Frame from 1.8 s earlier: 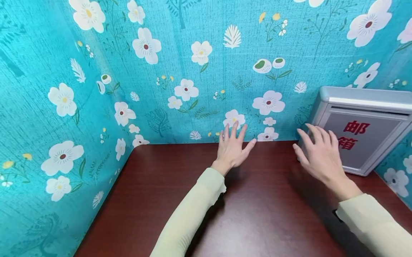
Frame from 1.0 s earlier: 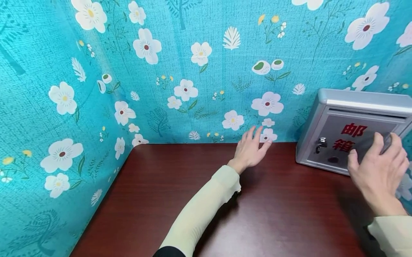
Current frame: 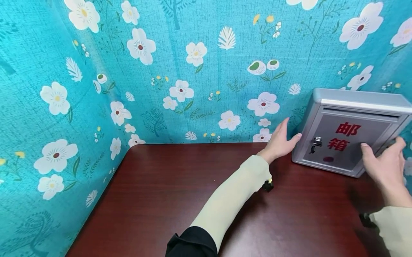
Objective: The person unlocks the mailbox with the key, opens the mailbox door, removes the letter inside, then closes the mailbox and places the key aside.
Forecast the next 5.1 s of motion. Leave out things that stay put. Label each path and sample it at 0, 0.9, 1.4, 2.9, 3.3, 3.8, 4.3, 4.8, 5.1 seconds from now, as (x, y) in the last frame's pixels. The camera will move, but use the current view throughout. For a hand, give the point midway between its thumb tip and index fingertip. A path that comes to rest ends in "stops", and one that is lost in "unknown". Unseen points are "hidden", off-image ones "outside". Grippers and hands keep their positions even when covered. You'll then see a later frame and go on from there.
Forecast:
silver mailbox with red characters: (347, 131) (346, 130) (345, 132) (290, 120) (277, 120) (256, 120) (244, 120) (239, 122) (236, 123)
left hand: (298, 125) (315, 121) (313, 123) (262, 114) (249, 114) (231, 115) (220, 118) (215, 120) (213, 121)
right hand: (390, 141) (386, 139) (385, 141) (320, 124) (305, 121) (283, 120) (270, 120) (265, 121) (263, 122)

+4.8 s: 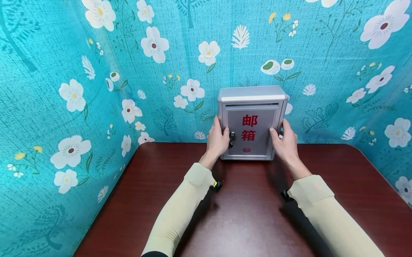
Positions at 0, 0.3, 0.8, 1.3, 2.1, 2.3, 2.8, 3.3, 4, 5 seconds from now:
right hand: (278, 122) (275, 123) (274, 123) (273, 126) (267, 120) (251, 128) (231, 138) stops

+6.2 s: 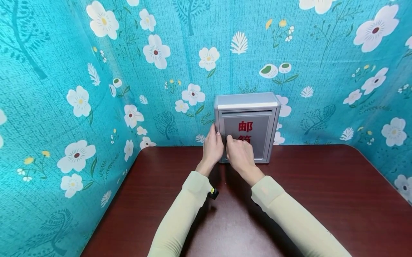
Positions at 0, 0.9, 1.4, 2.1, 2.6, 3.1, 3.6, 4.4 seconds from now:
right hand: (233, 145) (234, 147) (235, 148) (236, 151) (237, 152) (238, 154) (240, 156) (244, 158)

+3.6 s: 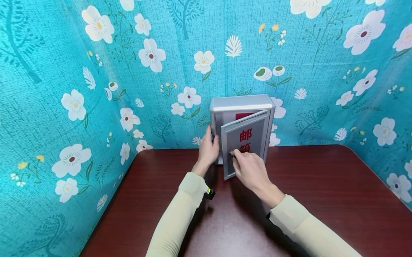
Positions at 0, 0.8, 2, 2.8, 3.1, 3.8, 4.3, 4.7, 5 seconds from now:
small black-headed keys: (232, 153) (237, 156) (245, 162) (256, 167) (260, 169) (272, 171) (281, 170) hidden hidden
right hand: (236, 157) (240, 159) (248, 163) (258, 167) (263, 168) (274, 171) (281, 171) (285, 169) (290, 167)

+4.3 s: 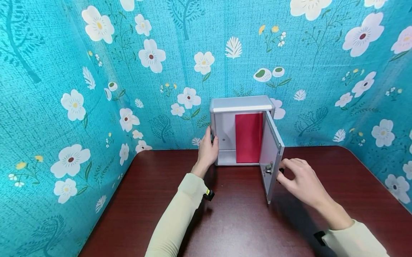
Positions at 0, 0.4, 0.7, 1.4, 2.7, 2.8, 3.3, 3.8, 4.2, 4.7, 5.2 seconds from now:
left hand: (217, 130) (217, 130) (217, 130) (217, 130) (223, 137) (227, 138) (236, 137) (240, 136) (241, 138) (243, 139) (243, 141)
right hand: (281, 172) (285, 170) (290, 168) (297, 164) stops

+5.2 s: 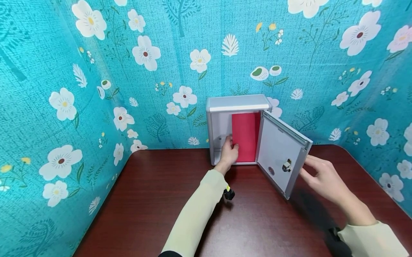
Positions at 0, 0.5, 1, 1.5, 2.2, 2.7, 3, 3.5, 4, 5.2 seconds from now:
red envelope: (245, 137) (241, 138) (242, 139) (241, 143) (238, 143) (240, 151) (240, 157) (239, 164) (242, 171) (235, 181)
left hand: (240, 140) (235, 137) (234, 140) (233, 143) (228, 147) (229, 155) (229, 160) (230, 166) (234, 174) (234, 191)

